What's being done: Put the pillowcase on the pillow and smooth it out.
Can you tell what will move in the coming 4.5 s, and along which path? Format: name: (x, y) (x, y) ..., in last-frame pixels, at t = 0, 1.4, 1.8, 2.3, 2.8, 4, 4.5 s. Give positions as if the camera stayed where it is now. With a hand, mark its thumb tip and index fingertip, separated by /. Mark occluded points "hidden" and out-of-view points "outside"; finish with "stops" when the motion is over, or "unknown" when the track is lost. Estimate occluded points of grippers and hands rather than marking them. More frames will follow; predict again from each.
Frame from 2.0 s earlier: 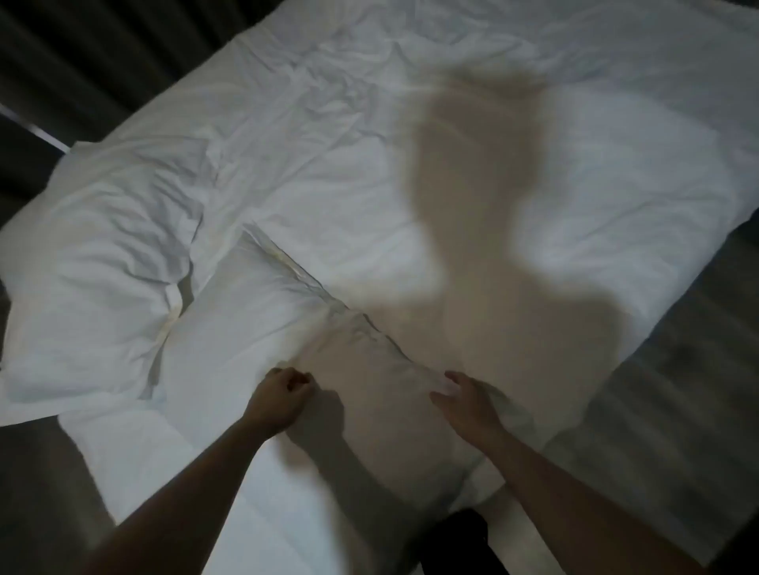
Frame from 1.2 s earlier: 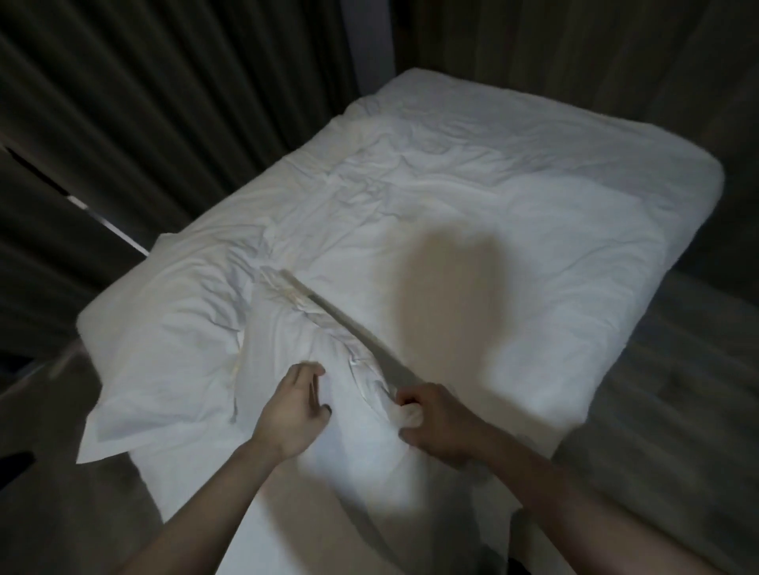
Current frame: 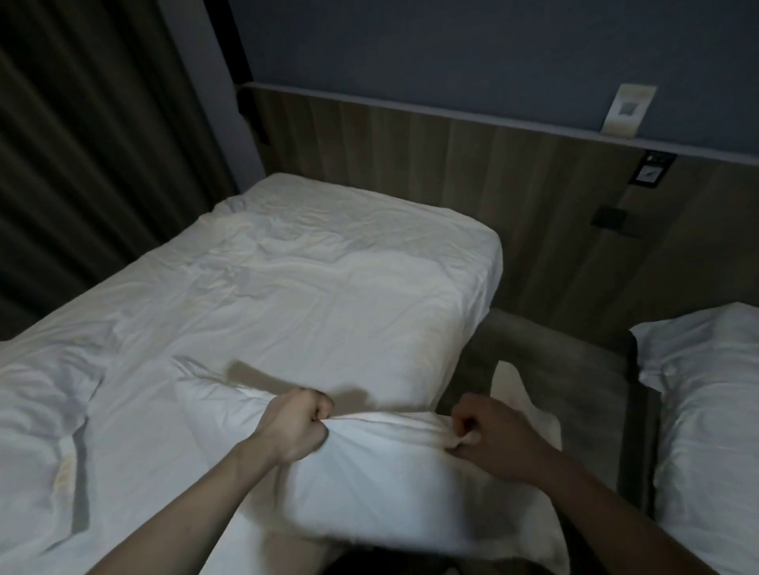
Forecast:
white pillow: (385, 474) (508, 209) (507, 169) (474, 156) (462, 191) (450, 183) (451, 180)
left hand: (307, 434)/(309, 412) (441, 194)/(427, 203) (441, 146)/(434, 154) (432, 129)/(426, 135) (433, 152)/(425, 159) (414, 135)/(412, 127) (405, 135)/(404, 136)
right hand: (450, 451)/(464, 438) (541, 159)/(546, 173) (540, 135)/(547, 148) (508, 146)/(506, 164) (492, 174)/(493, 180) (510, 168)/(515, 160) (510, 152)/(509, 160)

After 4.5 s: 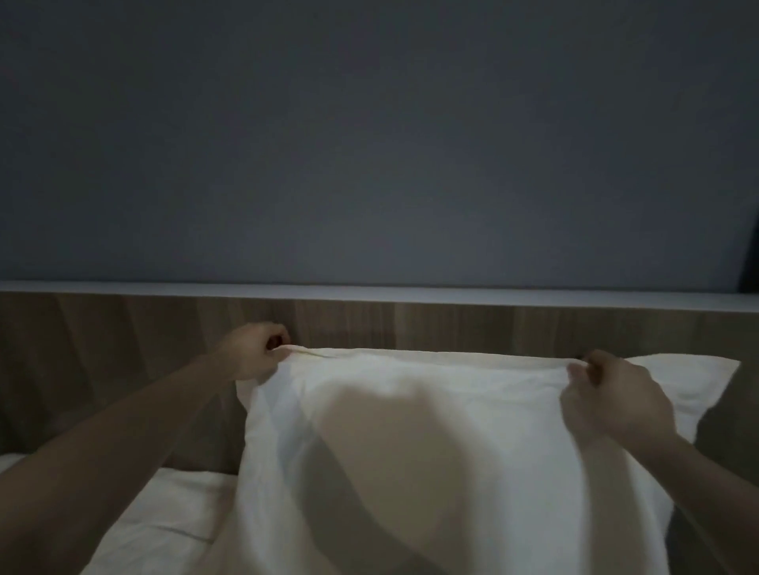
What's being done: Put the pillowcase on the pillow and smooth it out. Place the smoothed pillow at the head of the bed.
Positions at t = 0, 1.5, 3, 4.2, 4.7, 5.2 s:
white pillow: (445, 474) (443, 490) (409, 485) stops
left hand: (285, 351)/(282, 354) (267, 428)/(248, 442) (399, 398)/(376, 364) unknown
right hand: (575, 364)/(583, 386) (659, 493)/(657, 501) (603, 420)/(618, 369) outside unknown

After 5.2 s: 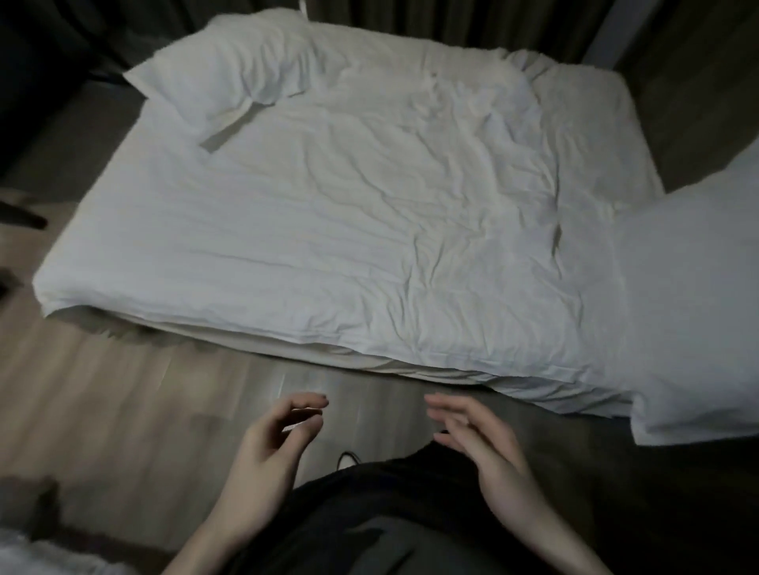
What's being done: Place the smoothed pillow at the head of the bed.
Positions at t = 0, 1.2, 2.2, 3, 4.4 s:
left hand: (316, 420)/(331, 409) (17, 252)/(17, 242) outside outside outside
right hand: (443, 416)/(429, 405) (116, 241)/(104, 237) outside outside outside

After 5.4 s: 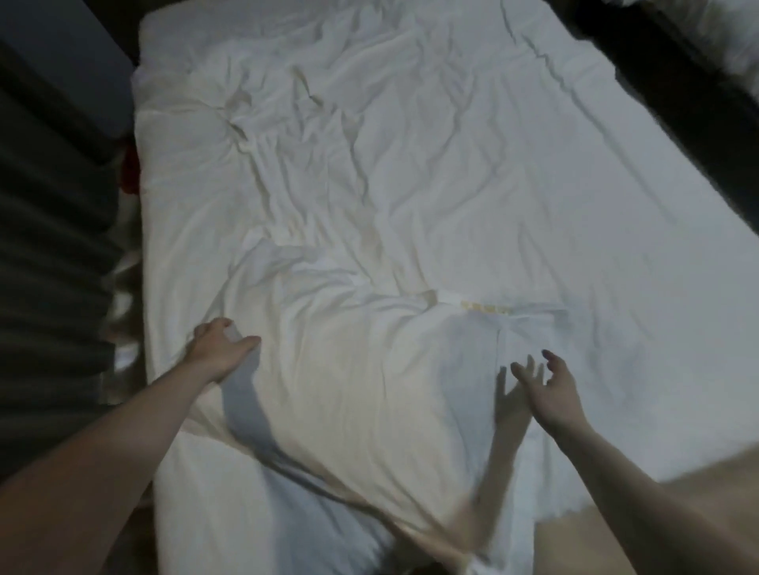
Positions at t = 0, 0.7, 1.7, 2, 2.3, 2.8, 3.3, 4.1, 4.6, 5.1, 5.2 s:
white pillow: (374, 397) (323, 408) (338, 509) (322, 517) (317, 568) outside outside outside outside outside outside
left hand: (260, 338)/(228, 327) (144, 401)/(134, 423) (246, 423)/(239, 403) (199, 456)/(174, 480) (102, 560)/(121, 545) outside outside outside outside outside outside
right hand: (512, 363)/(543, 353) (495, 404)/(497, 406) (430, 418)/(465, 394) (458, 457)/(476, 463) (508, 495)/(493, 496) (418, 542)/outside outside outside outside outside outside

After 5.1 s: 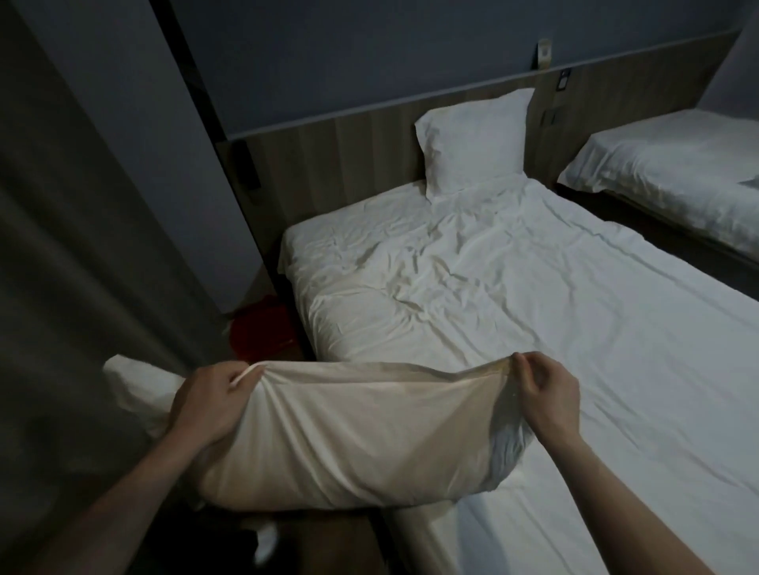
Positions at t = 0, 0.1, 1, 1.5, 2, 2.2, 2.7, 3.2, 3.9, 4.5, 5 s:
white pillow: (356, 433) (345, 403) (291, 257) (286, 221) (280, 197) (287, 196) (299, 187) (311, 195) (316, 202) (325, 181) (325, 180)
left hand: (261, 364)/(235, 397) (252, 346)/(230, 374) (213, 200)/(195, 215) (223, 170)/(205, 183) (225, 151)/(210, 162) (234, 148)/(219, 157) (247, 142)/(241, 149) (262, 167)/(258, 178) (268, 168)/(266, 181) (281, 144)/(274, 154) (281, 144)/(276, 147)
right hand: (519, 357)/(512, 364) (500, 327)/(494, 334) (388, 198)/(389, 205) (365, 157)/(367, 168) (353, 138)/(354, 145) (355, 133)/(357, 141) (358, 129)/(360, 137) (358, 146)/(358, 152) (359, 154)/(360, 160) (369, 124)/(369, 129) (362, 124)/(364, 129)

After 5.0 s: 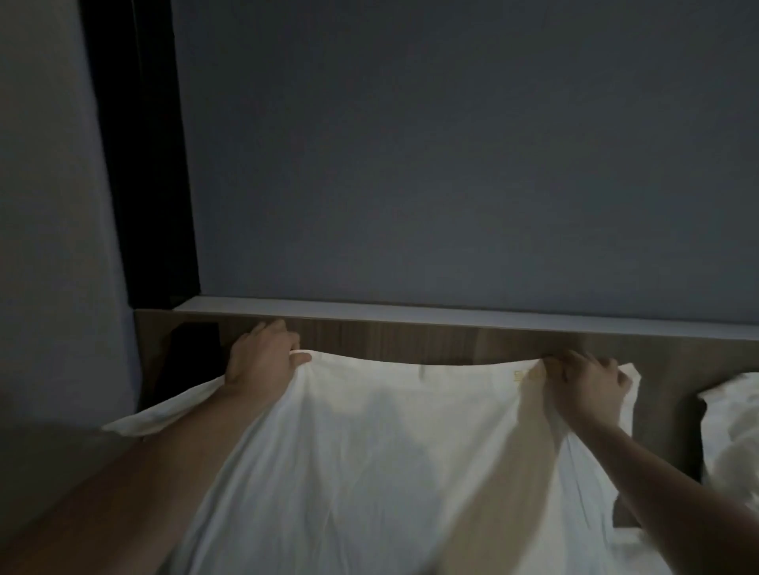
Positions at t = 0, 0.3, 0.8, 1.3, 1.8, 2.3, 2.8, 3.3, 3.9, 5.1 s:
white pillow: (397, 480) (387, 498) (400, 506) (380, 527) (381, 530) (426, 569) (431, 555) (436, 529) (425, 503) (429, 513)
left hand: (308, 350)/(293, 355) (225, 427)/(201, 409) (181, 385)/(150, 390) (196, 452)/(175, 493) (207, 438)/(203, 447) (250, 445)/(243, 462) (324, 418)/(321, 412) (308, 359)/(307, 366) (303, 346)/(298, 350) (381, 484)/(361, 429)
right hand: (555, 360)/(551, 371) (497, 438)/(516, 405) (379, 473)/(385, 433) (567, 492)/(611, 482) (619, 477)/(603, 478) (644, 491)/(652, 490) (577, 421)/(568, 408) (598, 380)/(589, 377) (602, 374)/(589, 370) (635, 440)/(656, 433)

